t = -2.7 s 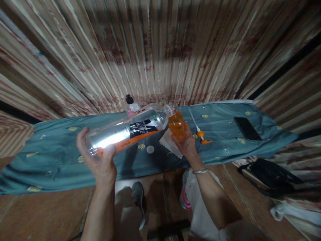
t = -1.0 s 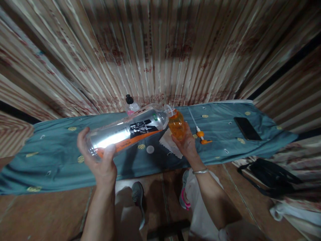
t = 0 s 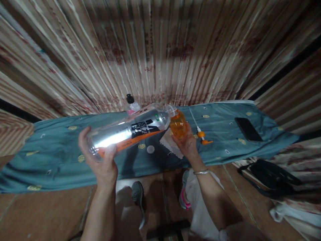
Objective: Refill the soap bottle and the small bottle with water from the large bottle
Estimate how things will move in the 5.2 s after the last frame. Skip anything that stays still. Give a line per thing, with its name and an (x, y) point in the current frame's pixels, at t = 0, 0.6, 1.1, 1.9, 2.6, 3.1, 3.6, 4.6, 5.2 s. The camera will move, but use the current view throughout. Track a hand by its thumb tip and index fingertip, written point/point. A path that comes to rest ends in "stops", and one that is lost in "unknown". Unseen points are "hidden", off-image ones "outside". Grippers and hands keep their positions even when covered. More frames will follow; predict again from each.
left hand: (115, 145)/(88, 128) (113, 143)/(93, 128) (116, 142)/(96, 127) (118, 141)/(98, 128) (117, 140)/(98, 126) (118, 140)/(97, 125) (118, 140)/(96, 124) (117, 142)/(92, 123) (117, 141)/(92, 123)

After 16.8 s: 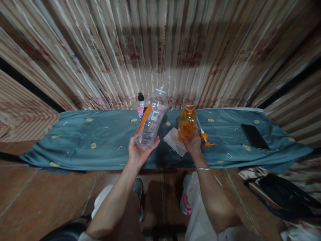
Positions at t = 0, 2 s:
large clear bottle with silver and orange label: (151, 120) (137, 124)
left hand: (139, 134)/(142, 128) (144, 139)/(134, 133)

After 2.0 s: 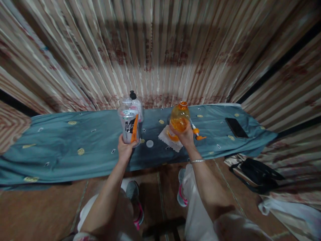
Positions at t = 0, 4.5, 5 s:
large clear bottle with silver and orange label: (129, 125) (125, 131) (125, 131)
orange soap bottle: (179, 119) hidden (167, 126)
white wiping cloth: (170, 139) (172, 122) (174, 140)
right hand: (168, 126)/(178, 120) (171, 132)/(167, 130) (171, 126)/(176, 131)

